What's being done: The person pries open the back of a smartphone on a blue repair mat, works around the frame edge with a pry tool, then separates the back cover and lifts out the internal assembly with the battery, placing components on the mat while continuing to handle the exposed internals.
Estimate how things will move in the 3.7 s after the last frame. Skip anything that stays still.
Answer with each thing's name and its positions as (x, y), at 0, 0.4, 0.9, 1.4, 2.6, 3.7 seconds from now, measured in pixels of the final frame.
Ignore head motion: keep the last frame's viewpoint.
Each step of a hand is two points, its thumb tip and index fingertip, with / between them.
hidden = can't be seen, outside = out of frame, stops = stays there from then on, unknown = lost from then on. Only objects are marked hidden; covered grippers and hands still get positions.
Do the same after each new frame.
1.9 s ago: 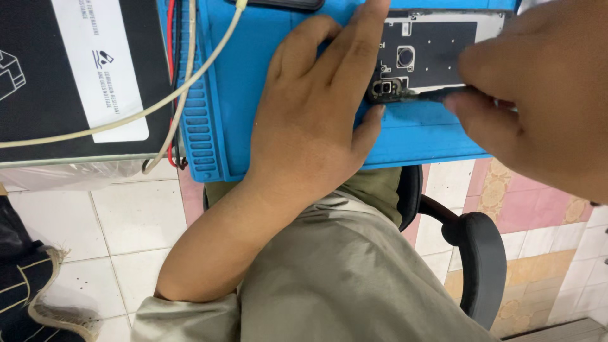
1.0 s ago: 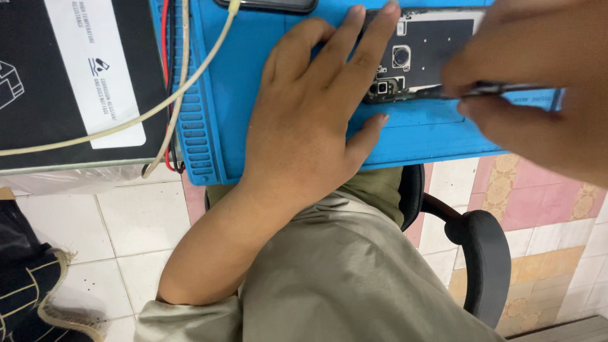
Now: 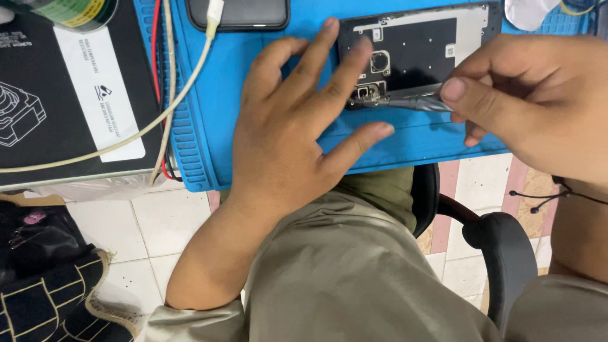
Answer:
black smartphone with exposed back: (420, 55) (422, 60) (434, 57) (438, 61) (437, 57) (440, 42)
metal tweezers-style pry tool: (432, 103) (409, 114) (419, 116) (451, 103) hidden (466, 60)
left hand: (384, 128)/(366, 49) (369, 137)/(339, 37) (375, 131)/(356, 30) (349, 116)/(341, 25) (363, 108)/(359, 13) (375, 80)/(370, 61)
right hand: (453, 84)/(455, 90) (429, 115)/(431, 128) (433, 121)/(441, 122) (457, 113)/(471, 85) (443, 119)/(441, 97) (464, 68)/(474, 39)

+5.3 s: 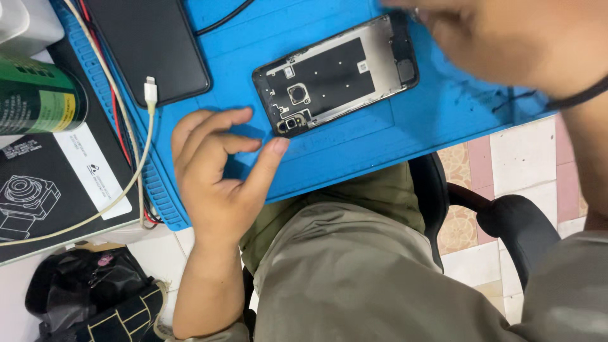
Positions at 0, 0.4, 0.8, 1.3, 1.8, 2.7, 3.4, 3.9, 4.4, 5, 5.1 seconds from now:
black smartphone with exposed back: (335, 75) (335, 75) (335, 75) (335, 75) (336, 72) (262, 37) (242, 86) (279, 91) (318, 102) (333, 107) (331, 110)
left hand: (282, 142)/(251, 148) (280, 141)/(252, 138) (277, 139)/(250, 135) (274, 134)/(249, 130) (280, 135)/(252, 124) (286, 89)/(270, 33) (287, 129)/(238, 51) (320, 122)/(273, 71) (350, 118)/(299, 79) (331, 118)/(303, 90) (291, 121)/(295, 92)
right hand: (437, 16)/(408, 8) (445, 38)/(437, 32) (452, 45)/(461, 37) outside (402, 104)/(385, 8) (398, 124)/(376, 70) (361, 178)/(347, 148) (367, 166)/(363, 146) (389, 154)/(386, 141) (394, 172)/(398, 138) (392, 165)/(398, 134)

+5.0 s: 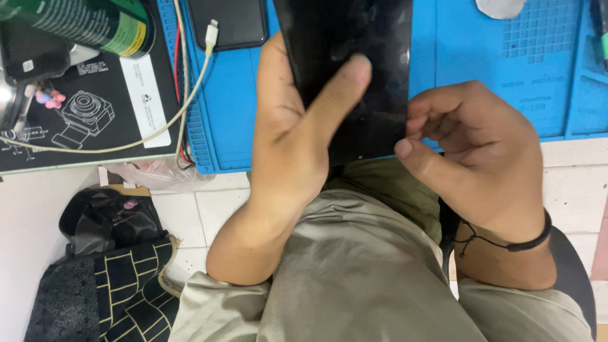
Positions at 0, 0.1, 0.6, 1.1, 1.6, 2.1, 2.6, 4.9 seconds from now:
black smartphone with exposed back: (353, 59) (352, 61) (341, 69) (326, 66) (315, 72) (319, 83) (321, 94) (403, 56)
left hand: (350, 73)/(332, 46) (313, 68)/(324, 47) (250, 69)/(296, 42) (239, 71)/(284, 41) (338, 94)/(299, 56) (351, 110)/(311, 61) (349, 126)/(313, 74) unknown
right hand: (405, 150)/(416, 116) (405, 143)/(417, 112) (395, 113)/(408, 104) (373, 131)/(398, 111) (392, 145)/(393, 129) (385, 164)/(389, 151) (377, 174)/(386, 162) outside

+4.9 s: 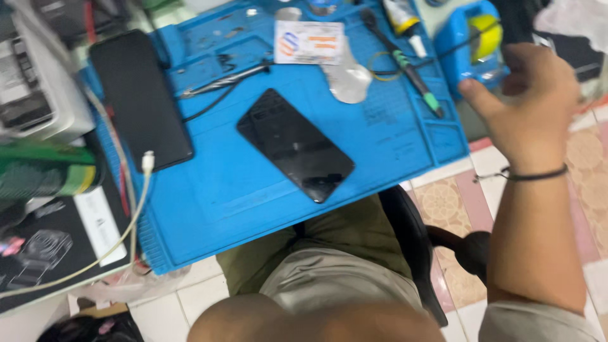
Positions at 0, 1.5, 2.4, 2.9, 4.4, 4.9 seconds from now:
right hand: (471, 88)/(510, 66) (532, 96)/(520, 88) (512, 93)/(514, 104) (504, 96)/(515, 105) (526, 87)/(555, 70) (516, 119)/(565, 102)

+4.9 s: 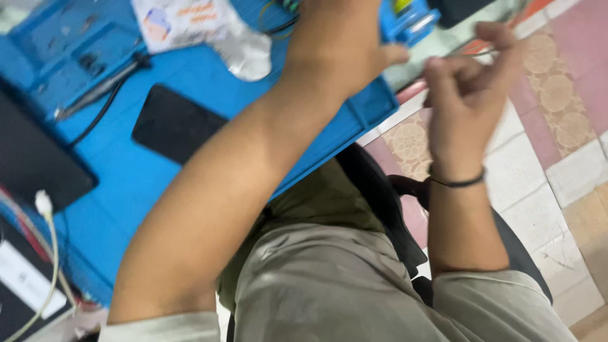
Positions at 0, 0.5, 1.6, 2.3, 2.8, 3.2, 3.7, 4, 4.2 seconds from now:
black smartphone with exposed back: (185, 128) (185, 128) (161, 173) (156, 197) (166, 193) (163, 191) (150, 192) (156, 190) (148, 192)
small piece of clear tape: hidden hidden (229, 204) (232, 225) (233, 222) (235, 220) (227, 224) hidden hidden
small piece of clear tape: hidden hidden (261, 144) (229, 144) (232, 146) (237, 141) (260, 162) (233, 146) (230, 144)
right hand: (432, 66)/(476, 40) (278, 162)/(293, 89) (242, 226)/(252, 145) (246, 234)/(234, 158) (242, 236)/(240, 155) (235, 231)/(246, 149) (243, 228)/(256, 171) (238, 215)/(241, 154) (239, 229)/(240, 154)

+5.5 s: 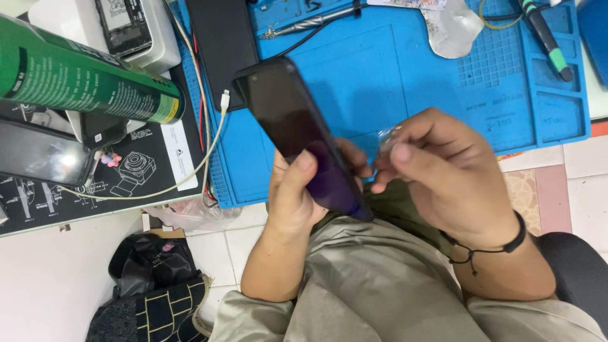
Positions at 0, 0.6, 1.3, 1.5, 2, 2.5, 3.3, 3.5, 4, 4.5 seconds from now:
black smartphone with exposed back: (300, 138) (305, 159) (328, 157) (330, 157) (334, 159) (331, 153) (327, 154) (326, 152) (333, 131) (382, 138)
small piece of clear tape: (387, 139) (384, 149) (382, 180) (384, 175) (380, 172) (375, 167) (369, 161) (365, 159) (377, 148) (389, 137)
left hand: (306, 155)/(331, 136) (315, 181)/(332, 136) (336, 181)/(335, 150) (338, 182)/(337, 148) (343, 185)/(344, 153) (350, 177)/(348, 148) (337, 176)/(345, 145) (335, 174)/(344, 152) (350, 155)/(352, 134) (371, 157)/(342, 135)
right hand: (404, 149)/(398, 144) (388, 155)/(405, 145) (393, 177)/(402, 164) (392, 175)/(400, 163) (377, 176)/(397, 139) (366, 176)/(400, 124) (358, 206)/(406, 132) (361, 202)/(379, 162) (376, 168)/(398, 117) (400, 161)/(394, 117)

